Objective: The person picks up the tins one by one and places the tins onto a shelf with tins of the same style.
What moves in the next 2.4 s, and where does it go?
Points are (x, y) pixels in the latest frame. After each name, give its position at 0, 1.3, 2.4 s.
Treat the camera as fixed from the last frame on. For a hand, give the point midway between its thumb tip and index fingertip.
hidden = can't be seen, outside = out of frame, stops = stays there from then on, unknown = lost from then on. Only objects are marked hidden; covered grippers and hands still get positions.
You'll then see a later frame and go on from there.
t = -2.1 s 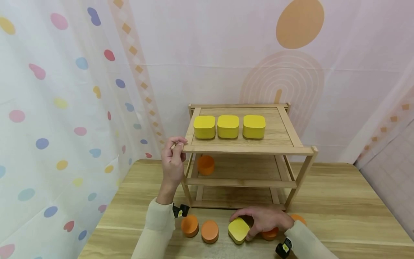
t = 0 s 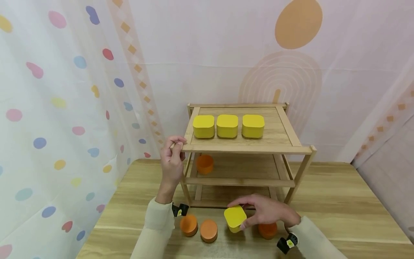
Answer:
yellow square tin: (235, 219) (238, 209) (239, 196)
right hand: (224, 215) (228, 206) (228, 193)

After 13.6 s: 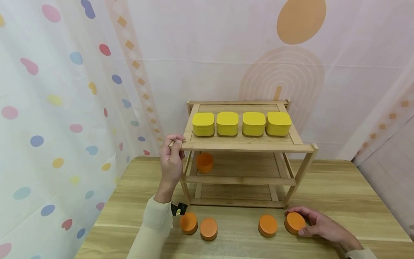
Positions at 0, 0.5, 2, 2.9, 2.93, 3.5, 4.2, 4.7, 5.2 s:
orange round tin: (294, 223) (294, 222) (293, 222) (290, 219) (290, 218) (286, 213) (278, 204) (272, 201) (256, 190)
right hand: (283, 218) (283, 217) (284, 220) (279, 212) (279, 212) (275, 208) (268, 201) (263, 203) (249, 198)

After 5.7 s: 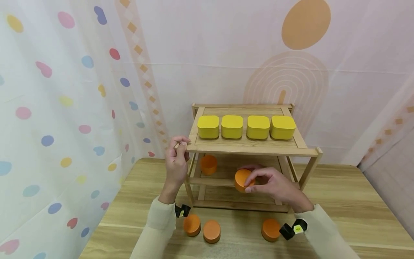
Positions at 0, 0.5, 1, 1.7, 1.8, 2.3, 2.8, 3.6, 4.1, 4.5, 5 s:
orange round tin: (245, 181) (236, 174) (228, 171) (226, 168) stops
right hand: (236, 187) (228, 181) (218, 175) (215, 171) (215, 171) (215, 171) (215, 171) (226, 171) (239, 190) (257, 210) (268, 223)

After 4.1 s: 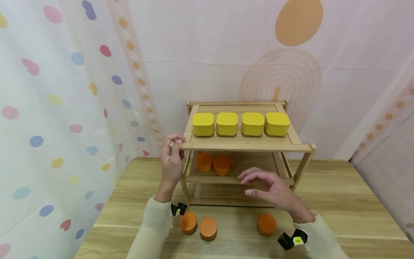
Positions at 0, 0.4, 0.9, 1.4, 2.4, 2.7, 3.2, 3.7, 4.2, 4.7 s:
right hand: (235, 187) (253, 206) (263, 220) (261, 227) stops

